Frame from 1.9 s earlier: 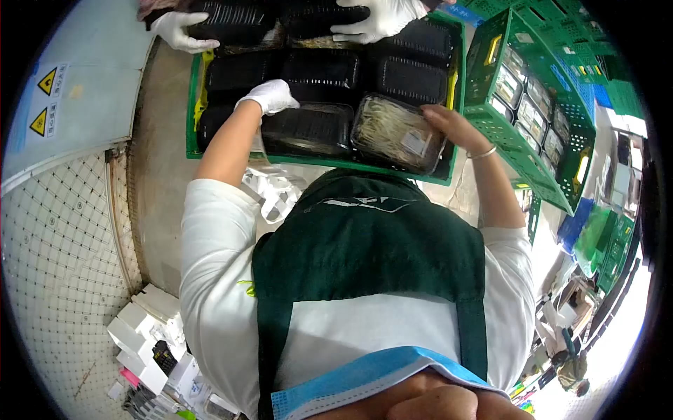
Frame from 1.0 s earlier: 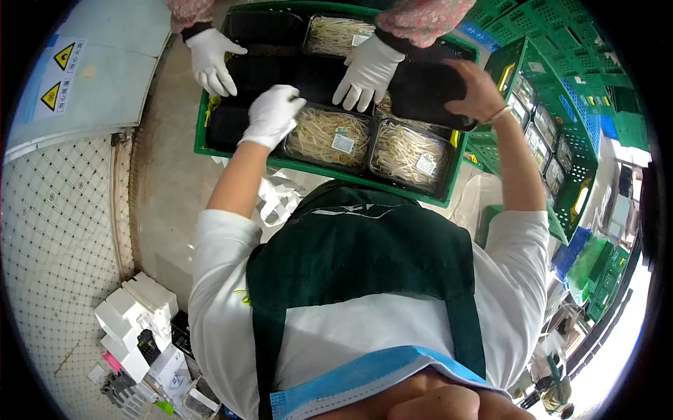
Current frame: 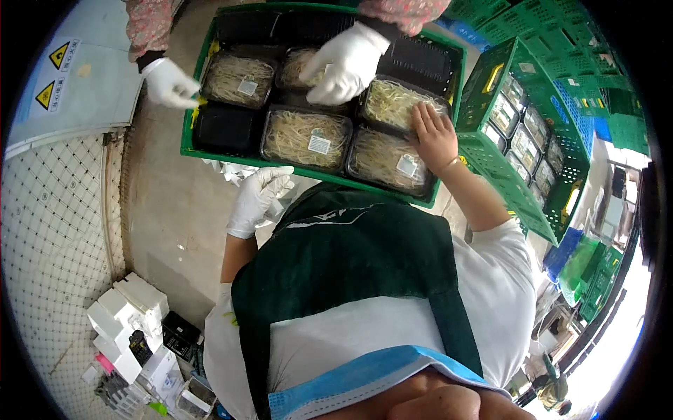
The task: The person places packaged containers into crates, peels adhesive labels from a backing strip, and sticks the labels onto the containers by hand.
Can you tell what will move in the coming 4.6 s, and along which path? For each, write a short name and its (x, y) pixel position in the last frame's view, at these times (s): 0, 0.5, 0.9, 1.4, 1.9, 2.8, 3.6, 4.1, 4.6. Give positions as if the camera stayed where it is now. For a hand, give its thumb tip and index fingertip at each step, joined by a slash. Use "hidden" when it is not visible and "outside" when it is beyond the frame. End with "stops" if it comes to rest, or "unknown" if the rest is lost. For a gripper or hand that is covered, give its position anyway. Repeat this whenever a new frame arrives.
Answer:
black tray of bean sprouts: (419, 63) (409, 56) (414, 55) (415, 54) (412, 55) (219, 95) stops
backing strip of labels: hidden hidden hidden hidden hidden (221, 223) (203, 255) (214, 255) (201, 242)
left hand: (286, 179)/(291, 173) (316, 178)/(311, 150) (368, 183)/(370, 175) (296, 182)/(297, 176) (258, 189)/(264, 184) (189, 205)/(178, 183) (195, 249)/(192, 236) (205, 252)/(207, 241) (192, 235)/(196, 221)
right hand: (408, 137)/(414, 105) (433, 74)/(427, 40) (436, 72)/(431, 32) (452, 34)/(456, 33) (423, 84)/(423, 75) (230, 228)/(220, 210) (212, 250)/(208, 233) (218, 252)/(217, 238) (278, 306)/(271, 291)

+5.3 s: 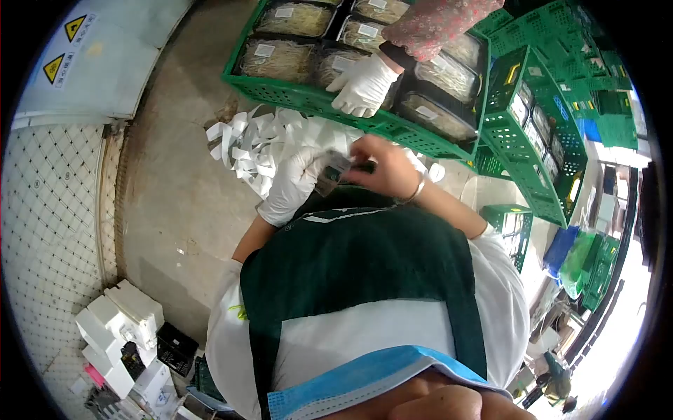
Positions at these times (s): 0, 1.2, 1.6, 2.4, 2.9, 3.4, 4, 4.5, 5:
backing strip of labels: (331, 173) (282, 109) (233, 116) (249, 90) (269, 56) (251, 85) (268, 71) (258, 88) (259, 90)
green and white product label: hidden (298, 80) (285, 62) stops
green and white product label: hidden hidden hidden hidden (288, 48) outside outside stops
left hand: (324, 161)/(329, 159) (286, 106)/(286, 104) (230, 117)/(233, 99) (245, 90)/(249, 83) (268, 45)/(269, 43) (245, 86)/(250, 85) (263, 68)/(267, 66) (253, 92)/(257, 87) (251, 101)/(253, 96)
right hand: (349, 176)/(355, 155) (301, 57)/(306, 55) (280, 54)/(280, 32) (304, 21)/(306, 3) (283, 45)/(281, 36) outside (304, 29)/outside (300, 36)/(301, 15) (316, 1)/outside

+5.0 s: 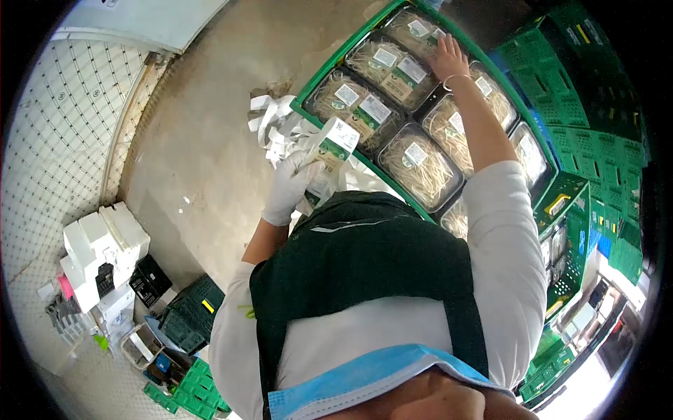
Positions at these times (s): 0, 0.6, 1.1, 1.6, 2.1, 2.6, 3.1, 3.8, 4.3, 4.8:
backing strip of labels: (329, 157) (389, 196) (370, 185) (415, 202) (366, 189) (393, 199) (417, 179) (441, 191) (471, 213) (473, 215)
green and white product label: hidden (419, 160) (431, 176) (432, 174) stops
green and white product label: hidden hidden hidden (462, 178) (469, 146) stops
green and white product label: hidden hidden hidden hidden hidden hidden hidden (454, 180) (547, 173) (534, 171)
left hand: (317, 168)/(321, 159) (390, 188)/(383, 186) (362, 185)/(368, 178) (414, 205)/(407, 198) (366, 191)/(369, 180) (399, 193)/(405, 188) (413, 183)/(414, 179) (434, 192)/(439, 181) (464, 212)/(461, 211) (465, 217)/(467, 208)
right hand: (425, 52)/(440, 33) (442, 168)/(447, 166) (446, 178)/(470, 164) (484, 170)/(487, 167) (461, 154)/(481, 131) (420, 204)/(437, 173) (516, 115)/(527, 106) (460, 201)/(462, 175) (552, 177)/(558, 171) (509, 198)/(524, 185)

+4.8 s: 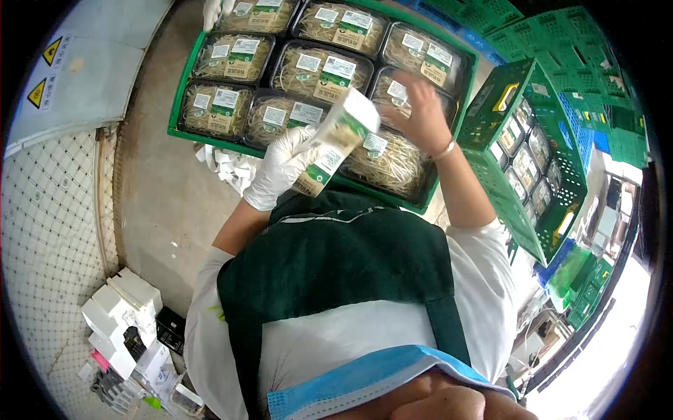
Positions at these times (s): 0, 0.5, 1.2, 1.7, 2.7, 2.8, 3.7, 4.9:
backing strip of labels: (334, 142) (313, 148) (359, 174) (337, 180) (291, 175) (291, 176) (281, 176) (208, 186)
green and white product label: hidden hidden (407, 138) (420, 118) (418, 118) (418, 118) (418, 118) hidden
green and white product label: hidden hidden hidden (347, 165) (396, 157) (397, 157) (399, 158) hidden
left hand: (320, 149)/(323, 139) (306, 158)/(309, 147) (360, 182)/(355, 169) (335, 179)/(350, 150) (285, 174)/(288, 165) (284, 178)/(288, 170) (278, 174)/(282, 162) (207, 191)/(207, 180)
right hand: (390, 102)/(401, 77) (445, 83)/(461, 62) (432, 131)/(430, 124) (416, 134)/(432, 113) (389, 176)/(398, 145) (388, 180)/(400, 146) (423, 136)/(433, 98) (217, 133)/(226, 124)

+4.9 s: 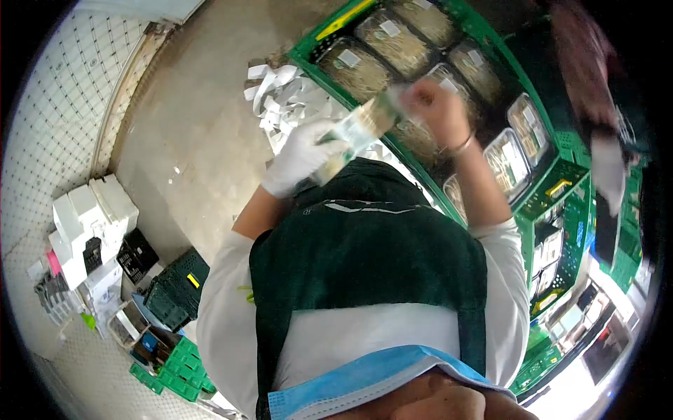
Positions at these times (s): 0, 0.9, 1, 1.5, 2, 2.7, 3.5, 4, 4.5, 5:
backing strip of labels: (347, 142) (323, 120) (320, 114) (319, 105) (338, 91) (334, 92) (405, 123) (354, 113) (330, 107) (389, 119)
green and white product label: (381, 110) (360, 76) (366, 77) stops
green and white product label: hidden hidden hidden hidden (357, 93) (431, 20) (433, 22) (433, 22) (431, 19) (404, 68)
left hand: (346, 146)/(345, 133) (312, 115)/(320, 109) (320, 99)/(329, 93) (316, 105)/(320, 103) (337, 86)/(341, 82) (324, 94)/(325, 92) (402, 122)/(398, 122) (349, 115)/(350, 109) (328, 100)/(331, 95) (390, 107)/(397, 107)
right hand: (400, 101)/(408, 98) (356, 87)/(369, 61) (349, 90)/(358, 74) (401, 49)/(414, 35) (349, 96)/(350, 86) (426, 17)/(444, 8) (490, 79)/(501, 73) (449, 34)/(456, 19) (412, 16)/(430, 9) (468, 79)/(484, 74)

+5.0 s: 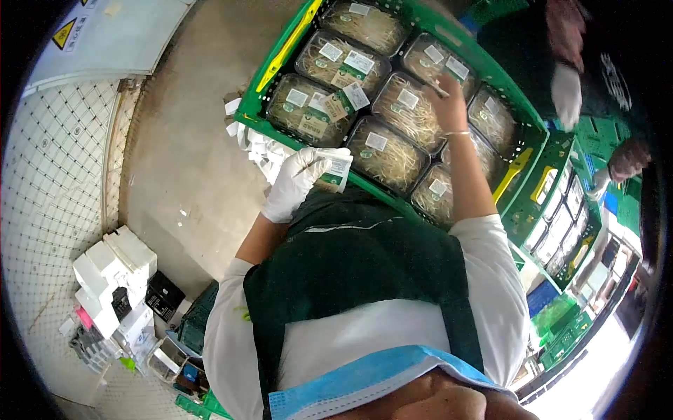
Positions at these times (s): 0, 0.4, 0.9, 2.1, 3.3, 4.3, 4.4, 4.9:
backing strip of labels: (332, 173) (309, 177) (286, 184) (266, 184) (351, 199) (333, 203) (359, 212) (397, 221)
green and white product label: (346, 101) (346, 101) (349, 62) (358, 19) (382, 43) hidden hidden hidden
green and white product label: hidden hidden hidden hidden (348, 182) (396, 164) (400, 159) (400, 159)
green and white product label: hidden hidden hidden hidden hidden (342, 193) (373, 202) (480, 199)
left hand: (330, 162)/(340, 156) (300, 170)/(307, 168) (280, 179)/(286, 173) (260, 179)/(267, 168) (356, 197)/(360, 184) (326, 211)/(328, 196) (349, 219)/(353, 201) (391, 218)/(388, 210)
right hand: (423, 87)/(441, 74) (435, 101)/(435, 96) (370, 56)/(372, 52) (343, 29)/(349, 8) (428, 124)/(448, 99) (394, 177)/(408, 155) (382, 213)/(384, 190) (493, 199)/(496, 190)

